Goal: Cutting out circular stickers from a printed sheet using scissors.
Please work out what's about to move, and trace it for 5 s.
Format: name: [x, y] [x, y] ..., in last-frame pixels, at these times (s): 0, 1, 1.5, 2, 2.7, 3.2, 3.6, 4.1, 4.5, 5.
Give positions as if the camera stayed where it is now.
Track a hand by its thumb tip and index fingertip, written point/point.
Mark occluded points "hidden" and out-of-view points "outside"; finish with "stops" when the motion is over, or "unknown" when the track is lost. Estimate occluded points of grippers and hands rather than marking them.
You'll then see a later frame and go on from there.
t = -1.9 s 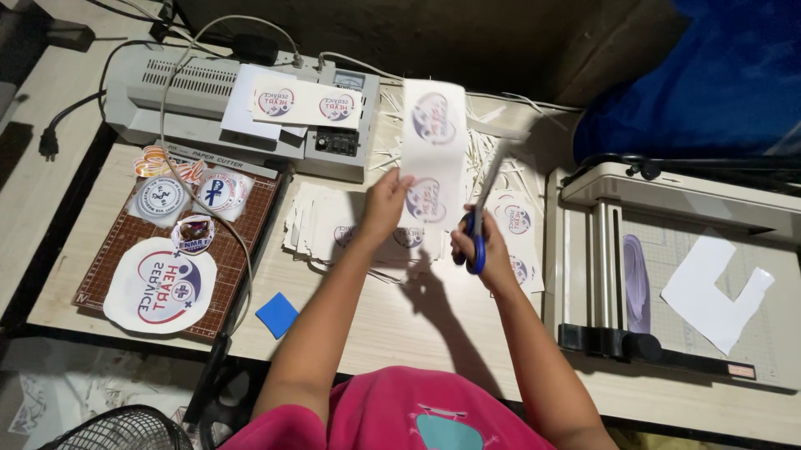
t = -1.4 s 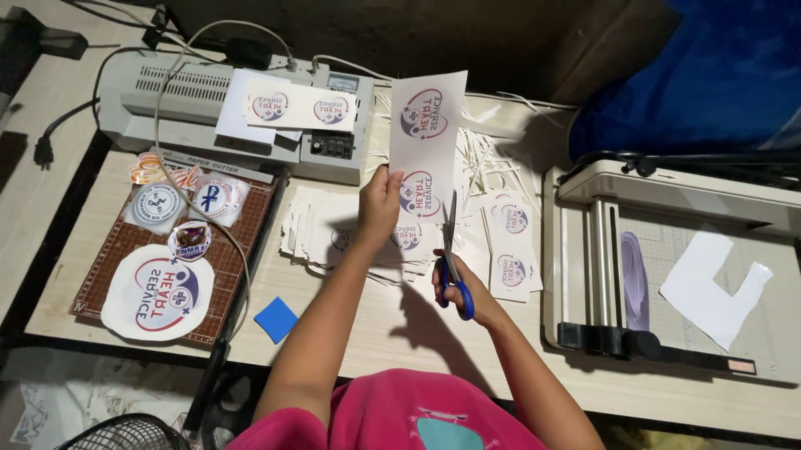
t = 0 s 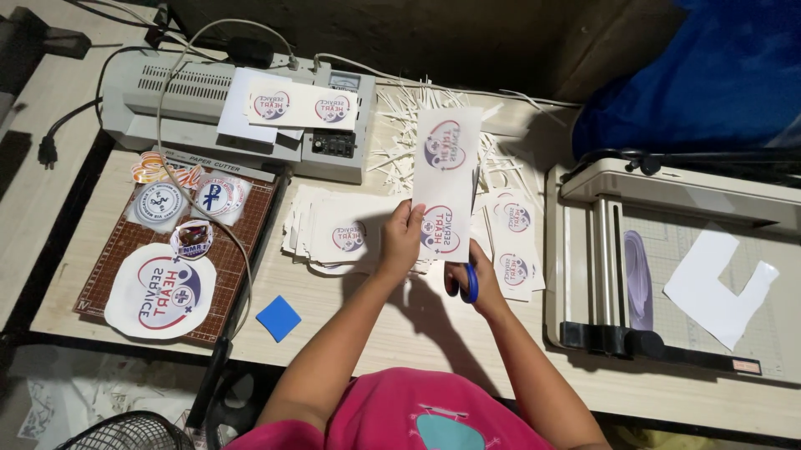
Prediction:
blue-handled scissors: [472, 250] [479, 257] [478, 250] [480, 225] [546, 179] [466, 237] [461, 237] [463, 230] [462, 228] [520, 235]
sheet with two Heart Service logos: [444, 185] [454, 218] [448, 213] [450, 219] [433, 177] [391, 180] [395, 185] [403, 191] [412, 195] [461, 218]
left hand: [422, 208]/[427, 209] [433, 236]/[435, 240] [427, 232]/[432, 236] [430, 237]/[434, 241] [398, 214]/[418, 225] [420, 181]/[429, 196] [423, 186]/[430, 198] [426, 192]/[422, 229] [427, 205]/[420, 239] [454, 244]/[451, 247]
right hand: [448, 264]/[450, 240] [452, 258]/[456, 240] [454, 254]/[458, 231] [455, 232]/[460, 213] [503, 194]/[526, 174] [466, 281]/[452, 225] [462, 277]/[445, 229] [453, 263]/[447, 232] [453, 246]/[449, 242] [505, 235]/[517, 228]

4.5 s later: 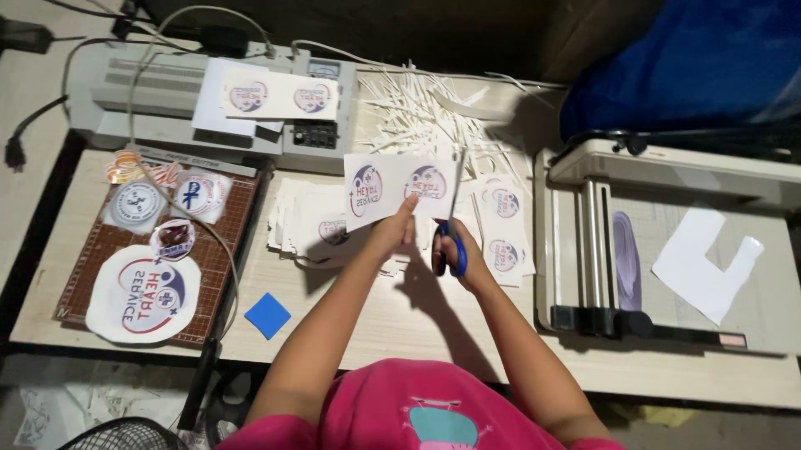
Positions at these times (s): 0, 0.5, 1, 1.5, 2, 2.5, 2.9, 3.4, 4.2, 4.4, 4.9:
blue-handled scissors: [451, 219] [510, 222] [534, 216] [517, 207] [443, 215] [431, 215] [432, 215] [439, 212] [505, 185] [479, 224] [456, 228]
sheet with two Heart Service logos: [398, 188] [460, 201] [518, 212] [518, 206] [511, 216] stops
sheet with two Heart Service logos: [350, 235] [350, 235] [350, 235] [350, 235] [350, 235] [365, 229] [364, 228] [371, 225] [406, 178] [386, 168] [387, 174]
left hand: [414, 196]/[408, 231] [443, 234]/[440, 237] [492, 253]/[486, 251] [487, 243]/[476, 236] [387, 219]/[382, 201] [339, 244]/[303, 224] [330, 240]/[306, 226] [320, 233]/[312, 225] [423, 196]/[433, 208] [408, 181]/[422, 195] [408, 185]/[424, 207]
right hand: [442, 238]/[438, 233] [494, 223]/[506, 215] [516, 221]/[541, 215] [505, 214]/[526, 202] [432, 232]/[440, 215] [416, 234]/[431, 219] [425, 231]/[437, 214] [428, 235]/[437, 214] [475, 209]/[496, 180] [470, 258]/[470, 216] [453, 270]/[441, 224]

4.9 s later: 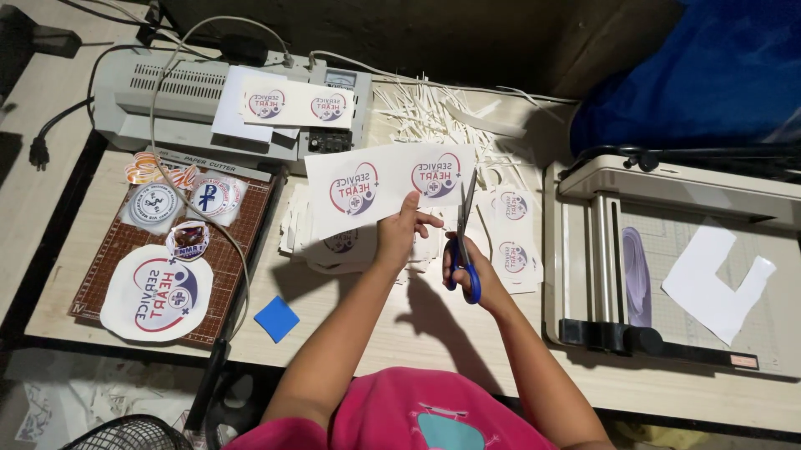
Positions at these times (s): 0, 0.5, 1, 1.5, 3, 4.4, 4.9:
blue-handled scissors: [461, 238] [464, 230] [476, 232] [480, 202] [461, 253] [464, 233] [498, 191]
sheet with two Heart Service logos: [394, 183] [403, 188] [411, 192] [422, 175] [437, 172] [439, 210] [426, 247]
left hand: [414, 194]/[430, 216] [420, 199]/[436, 229] [416, 218]/[418, 235] [410, 196]/[407, 197] [422, 196]/[428, 199] [423, 224]/[423, 223] [408, 249]/[410, 247]
right hand: [457, 278]/[446, 233] [452, 264]/[448, 233] [472, 242]/[457, 242] [457, 223]/[468, 199] [440, 259]/[440, 244] [443, 229]/[446, 212] [473, 219]/[479, 193]

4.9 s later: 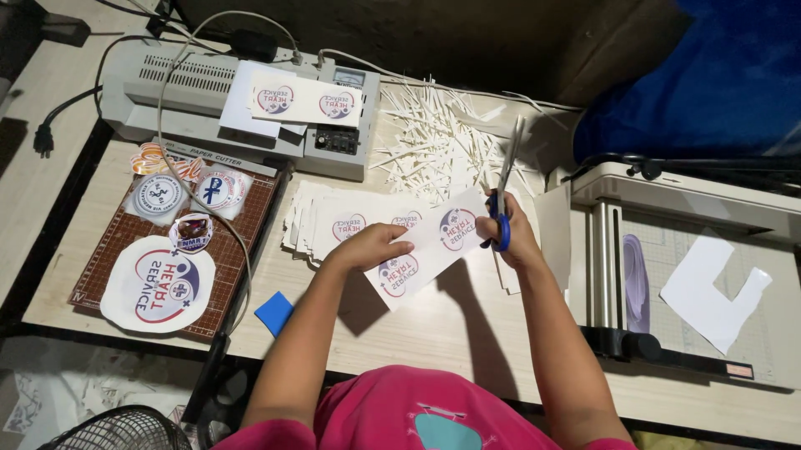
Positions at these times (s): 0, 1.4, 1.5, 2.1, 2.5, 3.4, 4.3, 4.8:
blue-handled scissors: [502, 194] [456, 246] [459, 240] [463, 239] [484, 202] [447, 251] [456, 243] [468, 254]
sheet with two Heart Service logos: [429, 247] [399, 193] [402, 195] [408, 201] [428, 214] [422, 138] [434, 158] [446, 177]
left hand: [412, 248]/[414, 247] [422, 195]/[423, 219] [423, 201]/[420, 235] [428, 212]/[421, 244] [424, 246]/[415, 250] [411, 160]/[408, 166] [423, 179]/[421, 185] [433, 196]/[436, 200]
right hand: [477, 220]/[483, 196] [443, 270]/[444, 251] [447, 268]/[444, 244] [450, 253]/[449, 241] [464, 234]/[463, 207] [443, 290]/[431, 249] [440, 265]/[441, 245] [447, 253]/[446, 235]

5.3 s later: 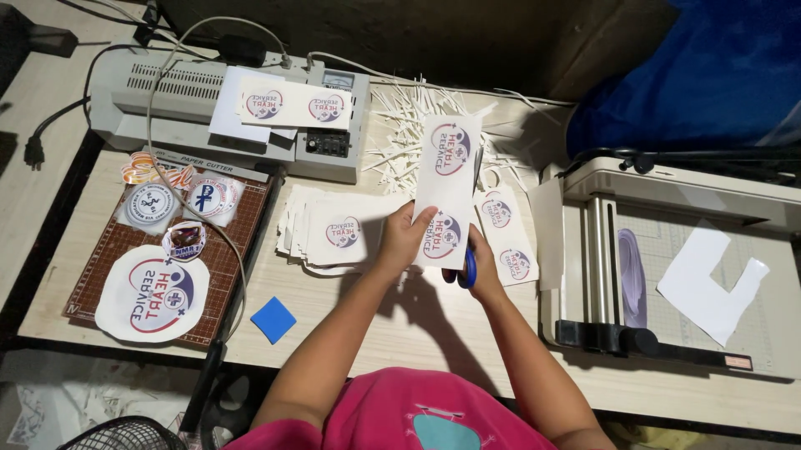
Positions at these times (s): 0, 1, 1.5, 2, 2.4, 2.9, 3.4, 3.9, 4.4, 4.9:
blue-handled scissors: [471, 247] [474, 236] [468, 232] [503, 180] [498, 192] [459, 238] [460, 232] [466, 228] [570, 231] [544, 242]
sheet with two Heart Service logos: [446, 191] [445, 220] [438, 225] [426, 241] [396, 208] [390, 194] [392, 199] [393, 206] [478, 251] [502, 255]
left hand: [434, 210]/[439, 209] [434, 236]/[439, 235] [428, 240]/[433, 240] [400, 235]/[416, 241] [432, 216]/[438, 211] [421, 195]/[423, 189] [422, 197]/[426, 196] [423, 206]/[425, 203] [480, 272]/[478, 269] [502, 269]/[494, 276]
right hand: [446, 244]/[446, 225] [451, 241]/[457, 216] [444, 239]/[446, 220] [473, 209]/[481, 183] [467, 211]/[486, 187] [455, 279]/[444, 233] [444, 263]/[446, 237] [450, 251]/[452, 232] [563, 259]/[582, 228] [557, 264]/[557, 247]

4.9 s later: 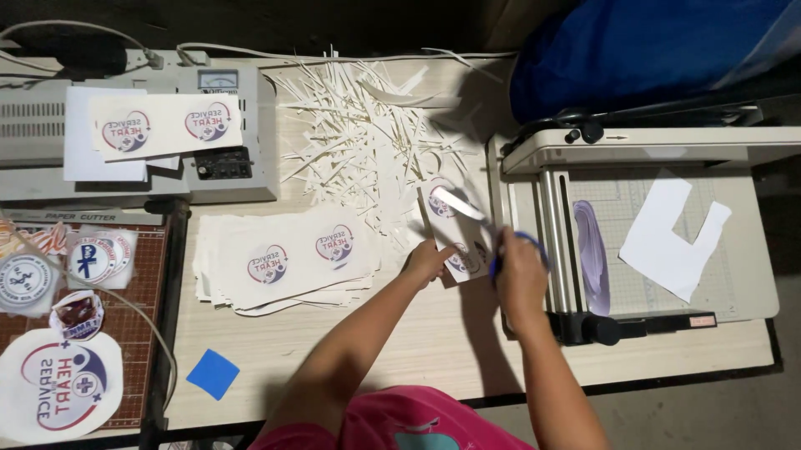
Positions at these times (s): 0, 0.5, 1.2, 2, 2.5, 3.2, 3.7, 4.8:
blue-handled scissors: [491, 228] [468, 227] [474, 212] [489, 216] [518, 198] [513, 197] [492, 230] [386, 254]
stack of trimmed logo sheets: [463, 235] [463, 235] [457, 236] [448, 241] [468, 203] [471, 212] [449, 244] [439, 250]
left hand: [455, 249]/[448, 256] [447, 245]/[443, 250] [440, 227]/[434, 223] [446, 238]/[435, 222] [439, 198]/[415, 181] [457, 218]/[450, 193] [439, 227]/[427, 207] [351, 228]/[339, 209]
right hand: [505, 250]/[505, 231] [489, 243]/[484, 218] [459, 224]/[486, 206] [466, 232]/[477, 217] [481, 217]/[502, 191] [479, 215]/[510, 190] [466, 254]/[485, 234] [395, 281]/[398, 252]

